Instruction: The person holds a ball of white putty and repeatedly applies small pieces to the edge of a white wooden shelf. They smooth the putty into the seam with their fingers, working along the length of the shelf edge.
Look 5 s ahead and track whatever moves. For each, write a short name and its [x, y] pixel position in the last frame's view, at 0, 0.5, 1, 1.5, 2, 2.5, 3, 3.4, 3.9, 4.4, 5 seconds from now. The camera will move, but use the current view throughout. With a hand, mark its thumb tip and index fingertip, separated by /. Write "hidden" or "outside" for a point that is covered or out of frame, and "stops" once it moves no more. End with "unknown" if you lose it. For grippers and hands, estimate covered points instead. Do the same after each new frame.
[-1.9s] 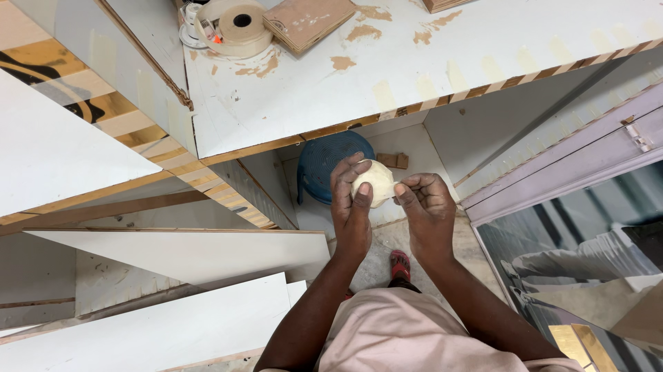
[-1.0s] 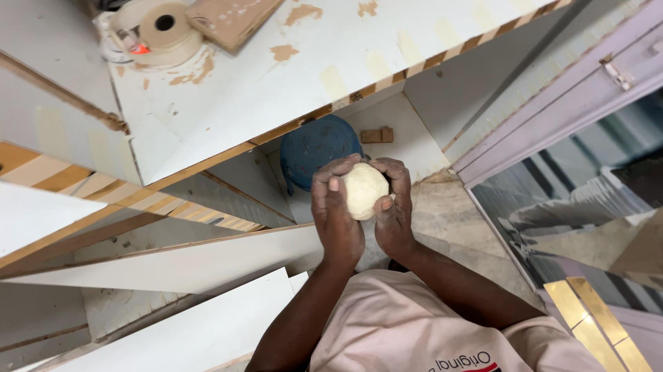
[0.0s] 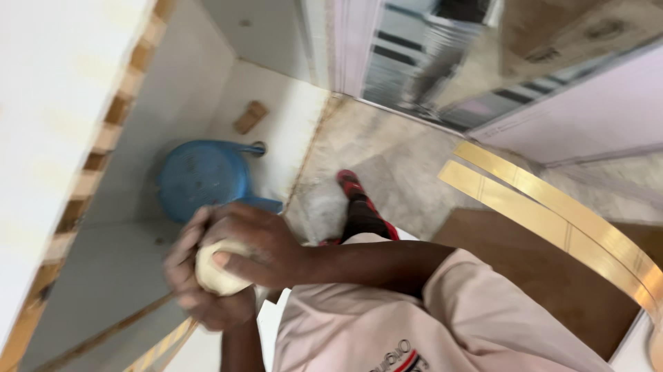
cream-white ball: [225, 267] [331, 209] [370, 186] [367, 202] [368, 201] [362, 197] [350, 192] [353, 196] [324, 201] [317, 184] [343, 178]
strip of masking tape: [327, 116] [327, 116] [327, 116] [327, 116] [327, 116] [325, 117] [329, 119] [329, 136] [337, 154] [370, 183] [369, 192]
left hand: [179, 300]/[198, 229] [302, 187]/[324, 167] [344, 164]/[359, 156] [345, 182]/[353, 174] [349, 183]/[356, 176] [341, 185]/[346, 176] [362, 183]/[303, 136] [365, 187]/[303, 135] [318, 189]/[305, 149] [303, 186]/[297, 161] [342, 212]/[324, 153]
right hand: [219, 258]/[211, 240] [336, 189]/[329, 172] [387, 89]/[368, 82] [358, 85]/[351, 88] [362, 88]/[348, 85] [344, 93]/[350, 88] [332, 139]/[330, 101] [338, 123]/[337, 115] [360, 174]/[341, 155] [372, 191]/[364, 183] [402, 206]/[373, 192]

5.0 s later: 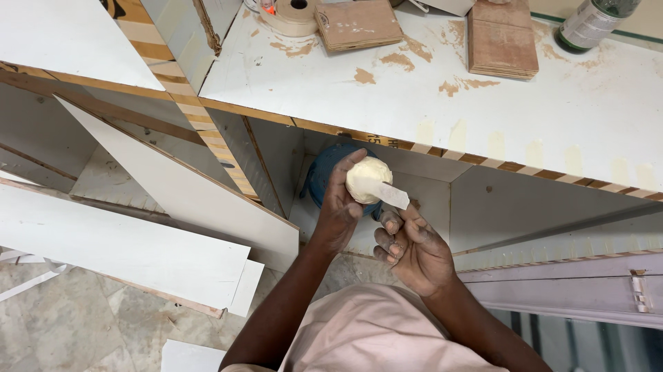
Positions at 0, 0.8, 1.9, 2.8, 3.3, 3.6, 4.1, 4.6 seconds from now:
cream-white ball: [369, 180] [378, 179] [388, 187] [387, 199] [379, 210] [376, 211] [379, 199] [374, 190]
left hand: [357, 207]/[360, 153] [365, 181]/[368, 157] [370, 189]/[377, 164] [356, 173]/[383, 172] [348, 173]/[384, 186] [349, 177]/[379, 185] [367, 187]/[375, 172] [371, 190]/[366, 164]
right hand: [413, 223]/[391, 201] [411, 203]/[398, 193] [403, 214]/[410, 178] [391, 227]/[404, 182] [467, 134]/[458, 121] [435, 121]/[436, 115] [429, 133]/[445, 120] [424, 147]/[432, 147]

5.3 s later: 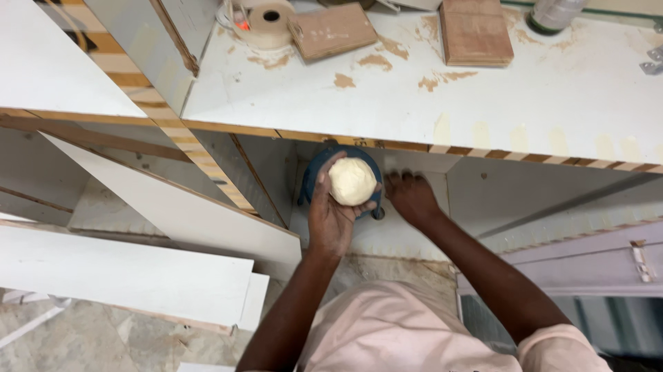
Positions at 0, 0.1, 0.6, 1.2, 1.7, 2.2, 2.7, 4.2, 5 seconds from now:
cream-white ball: [351, 181] [350, 183] [358, 183] [368, 185] [376, 190] [374, 193] [387, 197] [393, 215] [395, 220]
strip of masking tape: [390, 191] [388, 195] [387, 213] [388, 194] [399, 192] hidden hidden hidden hidden
left hand: [319, 174]/[345, 157] [317, 176]/[342, 155] [341, 192]/[346, 162] [385, 201]/[359, 164] [371, 192]/[364, 169] [355, 190]/[363, 172] [372, 196]/[377, 176] [367, 190]/[392, 192] [370, 195]/[395, 198]
right hand: [394, 196]/[394, 181] [389, 213]/[388, 205] [411, 210]/[401, 210] [405, 192]/[397, 191] [401, 194]/[402, 193] [396, 200]/[399, 182] [395, 200]/[398, 179] [462, 125]/[450, 114] [459, 118]/[451, 107]

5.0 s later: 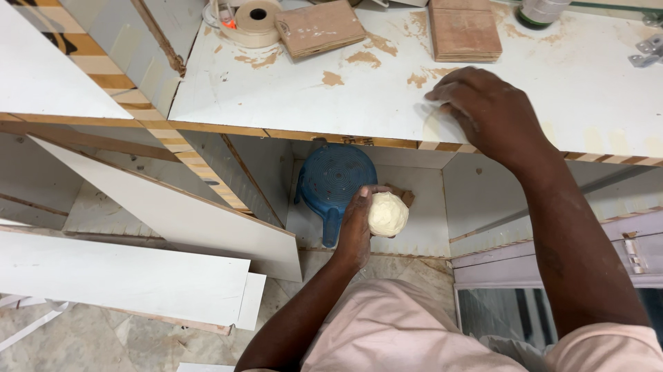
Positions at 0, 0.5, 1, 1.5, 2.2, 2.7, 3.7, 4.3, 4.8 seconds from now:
cream-white ball: [387, 214] [388, 215] [393, 217] [392, 211] [371, 198] [361, 192] [379, 186] [385, 189] [383, 192]
strip of masking tape: [431, 129] [434, 125] [430, 131] [427, 149] [412, 163] [388, 188] [406, 199] [410, 201] [402, 200]
left hand: [361, 190]/[388, 192] [362, 190]/[388, 193] [374, 196]/[390, 192] [384, 201]/[389, 187] [345, 185]/[365, 171] [336, 187]/[354, 167] [378, 184]/[374, 166] [391, 193]/[377, 171] [383, 184]/[373, 173]
right hand: [447, 110]/[439, 99] [449, 113]/[446, 102] [433, 121]/[441, 114] [434, 165]/[440, 159] [417, 180]/[411, 171] [401, 195]/[401, 192] [425, 204]/[418, 202] [416, 205]/[419, 204] [411, 203]/[404, 205]

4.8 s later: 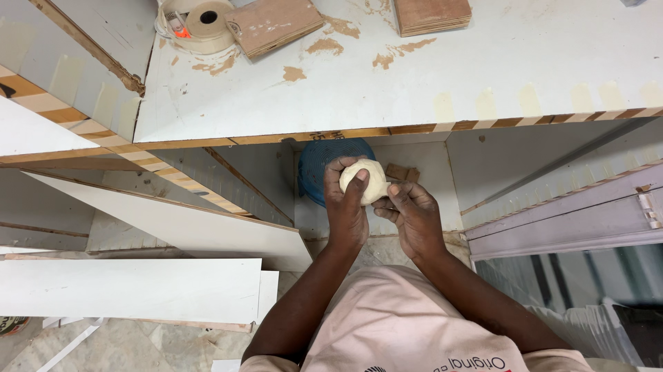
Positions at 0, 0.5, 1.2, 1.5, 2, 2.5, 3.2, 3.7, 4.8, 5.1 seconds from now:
cream-white ball: [364, 181] [369, 186] [373, 195] [366, 198] [378, 201] [385, 201] [385, 197] [385, 194] [388, 187] [384, 181]
strip of masking tape: [444, 111] [444, 111] [444, 111] [444, 111] [444, 111] [444, 111] [444, 111] [444, 111] [439, 126] [439, 139]
left hand: [362, 173]/[352, 162] [340, 170]/[356, 166] [353, 173]/[370, 166] [351, 175]/[365, 162] [354, 170]/[382, 168] [367, 173]/[384, 171] [366, 174]/[380, 171] [365, 170]/[380, 169] [379, 179]/[382, 165] [371, 173]/[377, 160]
right hand: [396, 188]/[390, 191] [384, 197]/[389, 203] [364, 223]/[392, 187] [362, 227]/[378, 198] [482, 86]/[461, 86] [467, 85]/[457, 92] [457, 93]/[461, 86] [465, 67]/[466, 75] [446, 134]/[451, 136] [448, 157]/[447, 160]

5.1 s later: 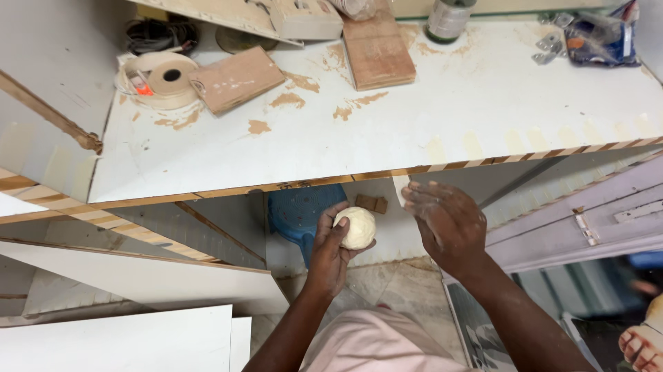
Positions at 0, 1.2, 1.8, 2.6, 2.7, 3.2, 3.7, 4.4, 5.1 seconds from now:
cream-white ball: [355, 227] [350, 216] [363, 221] [367, 219] [369, 218] [353, 213] [372, 219] [376, 234] [393, 241]
strip of masking tape: [401, 189] [403, 217] [378, 231] [384, 229] [385, 229] [377, 221] [395, 230] hidden hidden
left hand: [343, 221]/[347, 207] [359, 229]/[337, 197] [369, 242]/[353, 199] [355, 220]/[358, 204] [358, 222]/[359, 204] [337, 218]/[338, 199] [358, 225]/[360, 204] [346, 223]/[366, 214] [366, 214]/[383, 206]
right hand: [411, 205]/[410, 208] [432, 227]/[427, 218] [407, 243]/[393, 229] [404, 237]/[406, 235] [406, 237]/[409, 235] [432, 216]/[434, 219] [388, 239]/[402, 200] [409, 220]/[395, 220] [429, 228]/[405, 220]

